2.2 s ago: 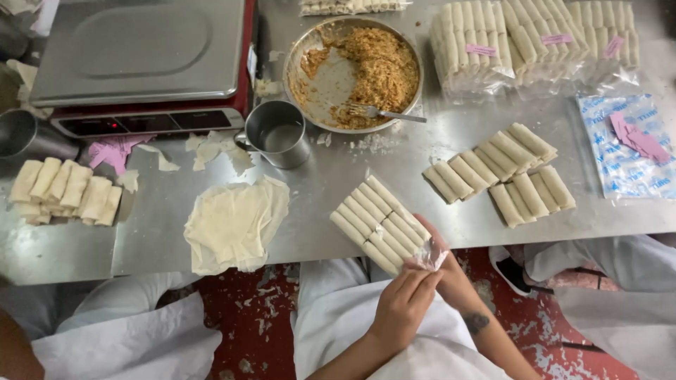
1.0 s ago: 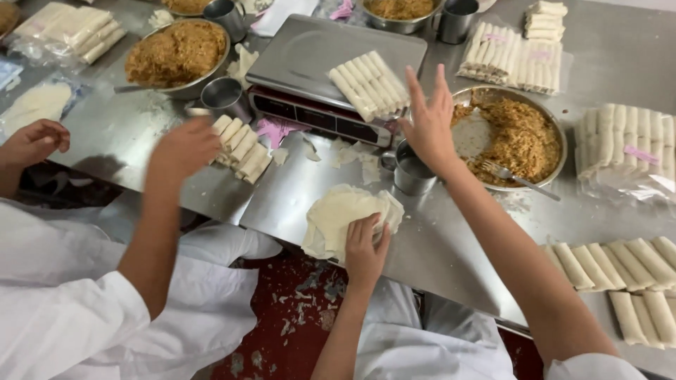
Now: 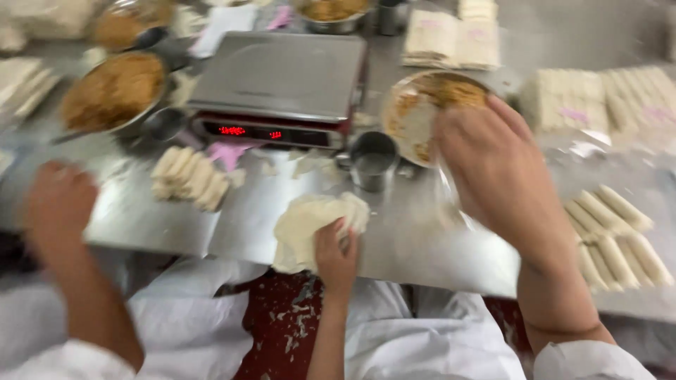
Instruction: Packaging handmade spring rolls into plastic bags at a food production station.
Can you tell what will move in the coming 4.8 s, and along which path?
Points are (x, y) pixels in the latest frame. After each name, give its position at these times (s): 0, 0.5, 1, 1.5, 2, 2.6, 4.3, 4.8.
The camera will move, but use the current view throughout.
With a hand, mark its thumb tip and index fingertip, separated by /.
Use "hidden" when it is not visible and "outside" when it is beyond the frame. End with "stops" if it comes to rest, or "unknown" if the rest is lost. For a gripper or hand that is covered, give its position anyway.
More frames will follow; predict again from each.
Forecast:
filled bag of spring rolls: (448, 192) (451, 240) (451, 240) (451, 240) (451, 240) (451, 240) (612, 318) outside
left hand: (351, 230)/(344, 222) (420, 297)/(418, 286) (396, 294)/(393, 286) (481, 323)/(467, 290) (474, 298)/(476, 288) (465, 291)/(462, 284) (389, 324)/(389, 335) unknown
right hand: (469, 154)/(437, 141) (508, 297)/(515, 292) outside outside outside outside (647, 288)/(619, 251) outside

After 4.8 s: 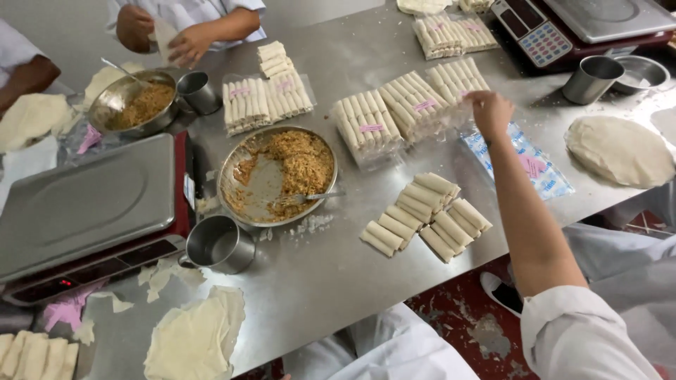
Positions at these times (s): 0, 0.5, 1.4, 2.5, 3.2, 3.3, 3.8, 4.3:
clear plastic bag: hidden hidden hidden (365, 334) (357, 326) (350, 325) (290, 288) (290, 288)
right hand: (473, 99)/(465, 95) (544, 197)/(602, 195) (525, 193)/(585, 191) (359, 364)/(364, 299) (367, 307)/(387, 328) (380, 305)/(397, 328) (464, 206)/(467, 205) (414, 246)/(409, 242)

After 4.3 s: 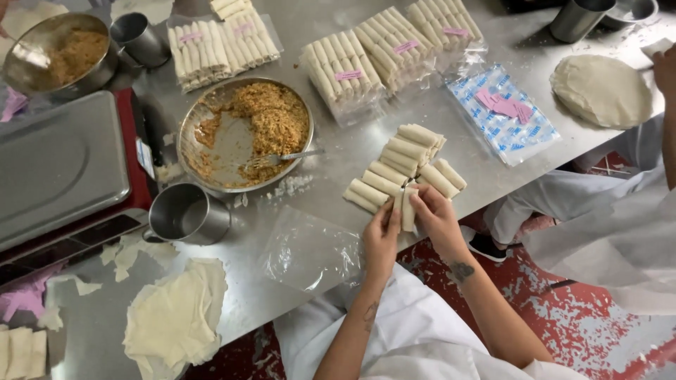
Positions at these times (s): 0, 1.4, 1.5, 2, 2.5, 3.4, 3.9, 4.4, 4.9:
bunch of spring rolls: (406, 208) (336, 243) (334, 241) (337, 235) (332, 240) (333, 244) (330, 239) (332, 238) (345, 245)
left hand: (396, 208)/(393, 197) (331, 233)/(330, 221) (332, 233)/(328, 220) (335, 228)/(326, 216) (336, 233)/(329, 227) (340, 234)/(332, 225) (339, 234)/(319, 220) (348, 234)/(334, 226) (351, 243)/(335, 230)
right hand: (410, 195)/(404, 191) (359, 200)/(352, 186) (367, 195)/(362, 187) (347, 234)/(334, 203) (384, 177)/(384, 165) (356, 205)/(346, 174) (377, 194)/(370, 176) (352, 233)/(338, 202) (424, 171)/(432, 166)

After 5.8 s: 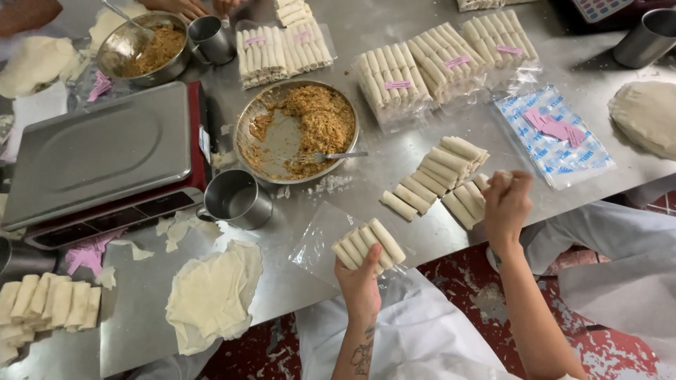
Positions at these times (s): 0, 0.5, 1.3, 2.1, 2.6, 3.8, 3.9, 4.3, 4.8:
clear plastic bag: (320, 239) (320, 239) (320, 239) (345, 249) (339, 247) (358, 250) (349, 255) (364, 246) (366, 251)
bunch of spring rolls: (369, 247) (375, 244) (365, 242) (453, 265) (418, 301) (426, 279) (427, 286) (413, 272) (403, 269)
left hand: (376, 245)/(361, 231) (381, 243)/(365, 231) (360, 246)/(356, 233) (381, 293)/(379, 280) (389, 298)/(385, 278) (422, 302)/(424, 299) (405, 290)/(411, 281) (433, 289)/(433, 281) (428, 286)/(428, 269)
right hand: (502, 176)/(505, 179) (398, 234)/(384, 207) (392, 232)/(386, 211) (462, 298)/(459, 240) (429, 334)/(414, 275) (424, 308)/(434, 264) (421, 320)/(431, 264) (422, 310)/(431, 254) (413, 297)/(422, 252)

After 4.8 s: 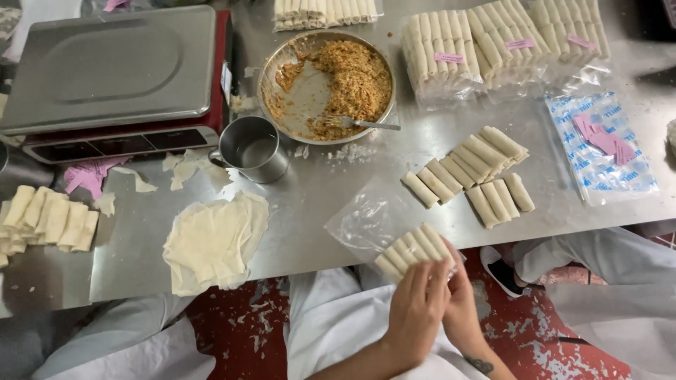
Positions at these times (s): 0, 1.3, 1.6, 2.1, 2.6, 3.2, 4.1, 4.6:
clear plastic bag: (382, 227) (392, 232) (385, 230) (385, 226) (376, 221) (372, 224) stops
bunch of spring rolls: (414, 252) (372, 204) (366, 210) (375, 204) (363, 202) (359, 205) stops
left hand: (443, 275)/(447, 258) (402, 293)/(409, 286) (422, 299)/(401, 236) (393, 288)/(395, 280) (383, 275)/(389, 271) (376, 279)/(385, 273) (385, 282)/(382, 273) (405, 273)/(410, 266)
right hand: (420, 282)/(438, 239) (362, 233)/(399, 188) (376, 242)/(389, 195) (368, 237)/(370, 237) (356, 244)/(349, 238) (357, 245)/(346, 237) (405, 291)/(390, 274) (389, 278)/(388, 252)

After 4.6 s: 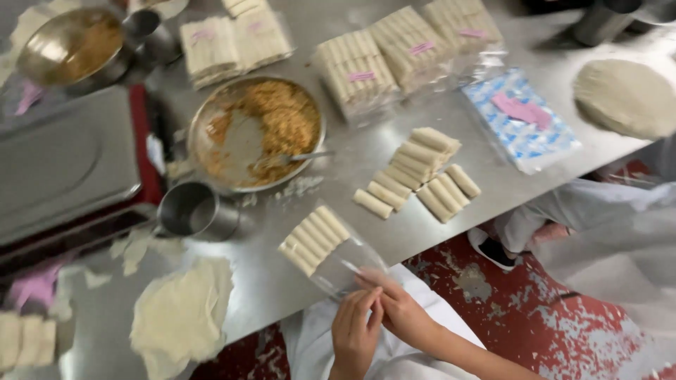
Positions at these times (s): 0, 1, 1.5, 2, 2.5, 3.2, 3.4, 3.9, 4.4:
bunch of spring rolls: hidden (451, 191) (392, 232) (380, 237) (385, 240) (385, 243) (385, 243) (385, 240) (365, 249)
left hand: (376, 299)/(378, 290) (434, 239)/(425, 222) (399, 230)/(409, 227) (379, 228)/(390, 216) (388, 231)/(384, 220) (389, 237)/(381, 226) (388, 235)/(383, 225) (391, 234)/(378, 220) (369, 241)/(358, 227)
right hand: (369, 303)/(360, 278) (449, 197)/(454, 178) (481, 171)/(486, 169) (414, 238)/(418, 203) (453, 185)/(457, 178) (413, 250)/(394, 204) (426, 207)/(432, 196) (401, 241)/(391, 206) (408, 162)/(402, 153)

